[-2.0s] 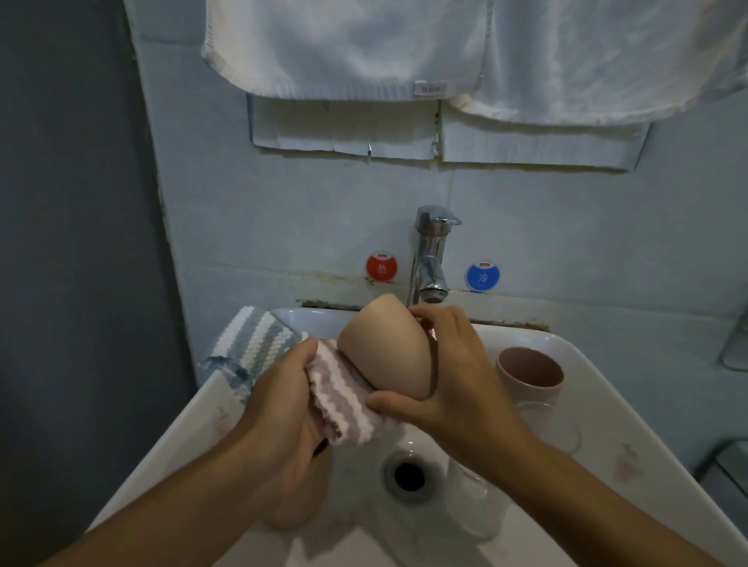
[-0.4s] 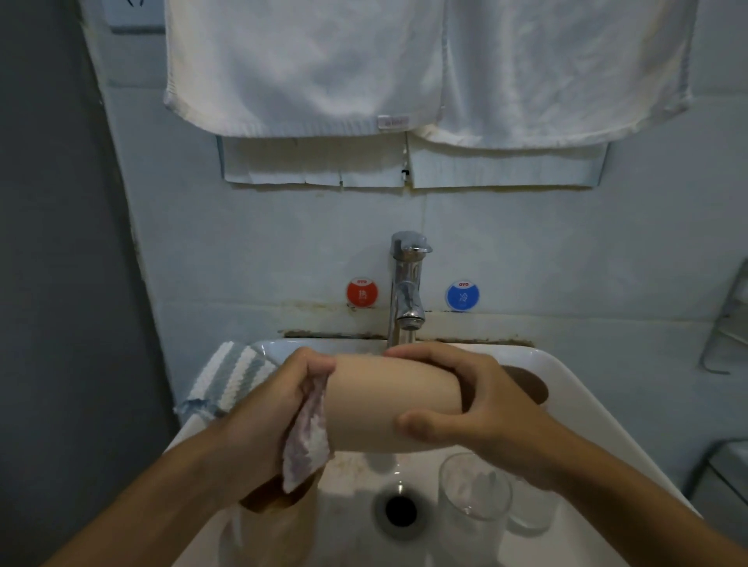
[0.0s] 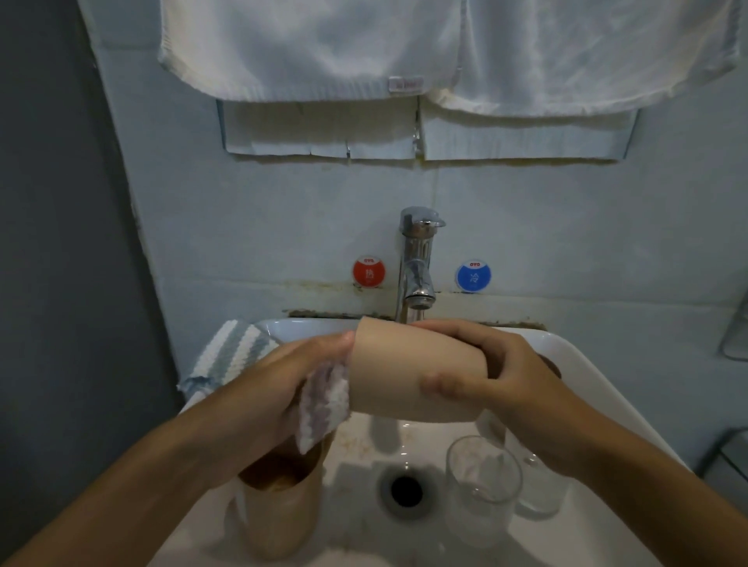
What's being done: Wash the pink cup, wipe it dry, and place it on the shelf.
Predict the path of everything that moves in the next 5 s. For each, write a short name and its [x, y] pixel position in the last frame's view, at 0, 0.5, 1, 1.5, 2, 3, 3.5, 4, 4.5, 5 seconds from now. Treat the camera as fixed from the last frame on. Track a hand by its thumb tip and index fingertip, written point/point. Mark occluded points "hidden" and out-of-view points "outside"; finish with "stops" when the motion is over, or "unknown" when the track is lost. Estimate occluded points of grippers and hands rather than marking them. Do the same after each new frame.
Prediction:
pink cup: [411, 372] [390, 402] [377, 411] [370, 417] [369, 407] [373, 401] [369, 397] [367, 397] [367, 403] [403, 375]
pink and white striped cloth: [324, 401] [314, 436] [309, 446] hidden hidden hidden hidden hidden hidden [323, 400]
left hand: [376, 337]/[384, 340] [337, 326]/[402, 376] [338, 325]/[389, 371] [332, 326]/[369, 374] [330, 318]/[372, 368] [324, 313]/[351, 351] [323, 313]/[353, 360] [321, 302]/[351, 387] [315, 316]/[367, 365] [345, 332]/[362, 352]
right hand: [429, 386]/[413, 327] [401, 457]/[382, 349] [390, 423]/[383, 376] [393, 392]/[385, 391] [401, 378]/[385, 388] [399, 364]/[380, 392] [398, 368]/[382, 376] [389, 433]/[384, 361] [394, 446]/[386, 354] [430, 348]/[421, 346]

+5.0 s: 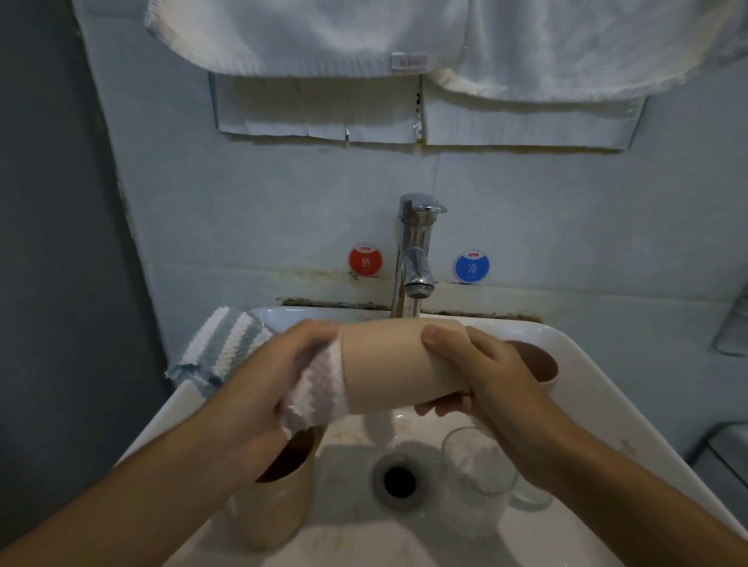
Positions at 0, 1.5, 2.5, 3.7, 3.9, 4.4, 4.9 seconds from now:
pink and white striped cloth: [317, 389] [243, 374] [70, 477] [100, 485] [107, 476] [104, 488] [120, 456]
left hand: [340, 320]/[358, 340] [269, 328]/[276, 313] [147, 367]/[160, 390] [177, 398]/[169, 404] [133, 409]/[140, 435] [166, 393]/[167, 391] [200, 362]/[208, 354]
right hand: [428, 337]/[419, 335] [451, 340]/[431, 311] [398, 385]/[383, 361] [405, 360]/[359, 351] [398, 366]/[347, 364] [390, 387]/[354, 370] [399, 416]/[387, 346]

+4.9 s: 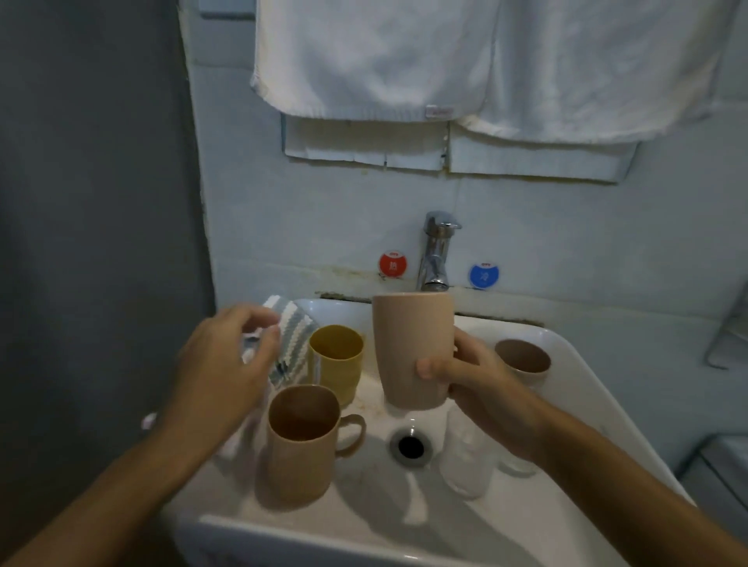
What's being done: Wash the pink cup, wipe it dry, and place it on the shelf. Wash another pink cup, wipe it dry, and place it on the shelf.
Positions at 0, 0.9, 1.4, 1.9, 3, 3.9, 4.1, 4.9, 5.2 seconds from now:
pink cup: [413, 348] outside outside outside [723, 245] stops
pink cup: [522, 364] [522, 364] [522, 364] [522, 364] [511, 366] [438, 339] [439, 339] [428, 348] [426, 350]
left hand: [274, 328]/[279, 323] [689, 403]/[693, 409] [685, 406]/[685, 411] [687, 407]/[687, 411] [444, 340]/[445, 342] [446, 223]/[439, 204] [446, 222]/[444, 212] [442, 201]/[443, 202] [440, 202]/[435, 194]
right hand: [415, 372]/[409, 328] outside outside outside [490, 362]/[508, 342] [467, 316]/[462, 328] [467, 315]/[461, 329] [448, 330]/[449, 338] [451, 329]/[450, 340]

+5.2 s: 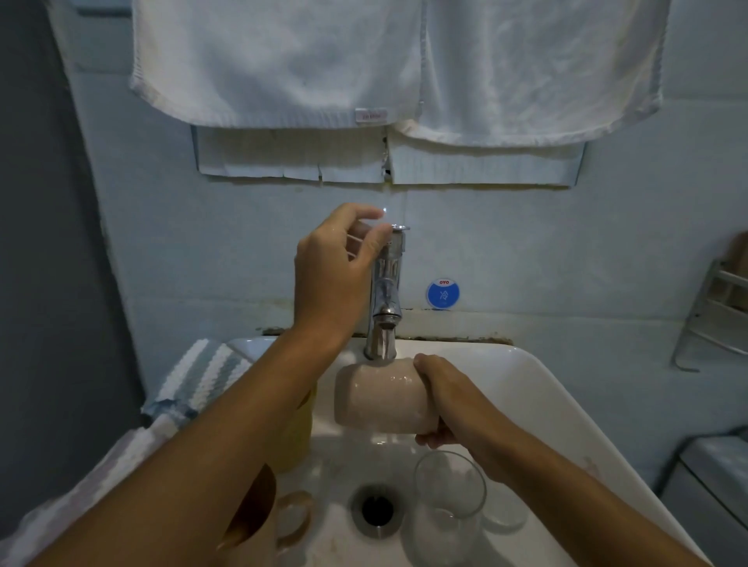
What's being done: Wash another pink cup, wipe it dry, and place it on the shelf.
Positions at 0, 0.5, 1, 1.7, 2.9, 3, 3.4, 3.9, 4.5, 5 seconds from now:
left hand: [382, 218]/[377, 209] [353, 342]/[344, 336] [378, 348]/[360, 345] [369, 349]/[366, 361] [374, 352]/[362, 347] [387, 355]/[365, 347] [340, 353]/[342, 366] [361, 353]/[349, 364] [366, 348]/[355, 349] [396, 374]/[374, 358]
right hand: [411, 364]/[411, 377] [424, 353]/[421, 374] [382, 352]/[403, 352] [378, 361]/[396, 352] [409, 350]/[409, 349] [409, 351]/[406, 351] [408, 350]/[397, 347] [398, 354]/[398, 349] [378, 363]/[402, 348] [405, 357]/[409, 350]

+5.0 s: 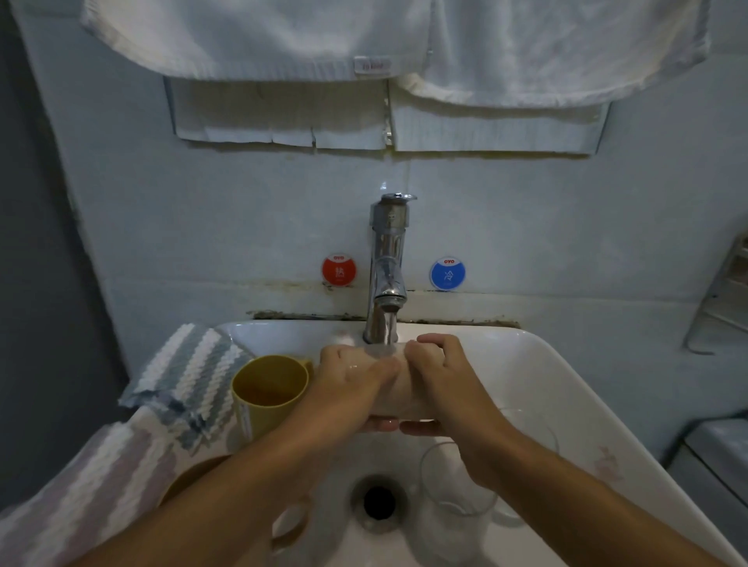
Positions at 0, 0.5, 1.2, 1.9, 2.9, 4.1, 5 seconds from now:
left hand: [399, 360]/[375, 343] [399, 354]/[366, 339] [364, 342]/[357, 353] [401, 359]/[368, 356] [366, 336]/[353, 340] [383, 340]/[361, 342] [392, 348]/[363, 312]
right hand: [409, 342]/[413, 335] [417, 342]/[412, 338] [400, 348]/[412, 339] [402, 347]/[417, 335] [390, 350]/[413, 333] [418, 340]/[413, 333] [434, 344]/[430, 333]

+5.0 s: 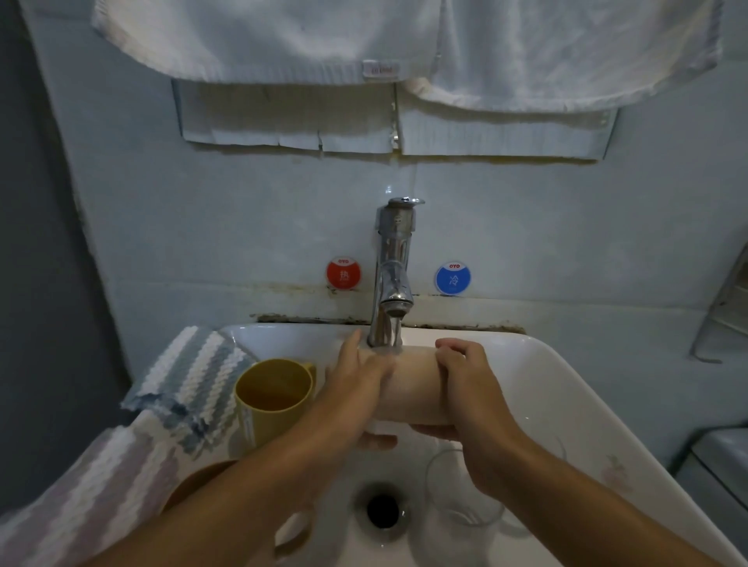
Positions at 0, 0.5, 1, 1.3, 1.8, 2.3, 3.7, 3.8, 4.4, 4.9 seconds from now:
left hand: [397, 353]/[368, 317] [387, 347]/[375, 340] [388, 348]/[381, 344] [415, 368]/[378, 338] [360, 347]/[357, 351] [352, 338]/[345, 348] [417, 370]/[375, 335] [412, 356]/[378, 325] [393, 357]/[373, 344] [369, 347]/[363, 348]
right hand: [439, 349]/[435, 338] [430, 343]/[434, 332] [435, 344]/[433, 338] [433, 347]/[432, 339] [414, 346]/[419, 334] [412, 348]/[408, 334] [440, 339]/[433, 336] [440, 337]/[436, 336] [402, 358]/[423, 333] [429, 343]/[425, 334]

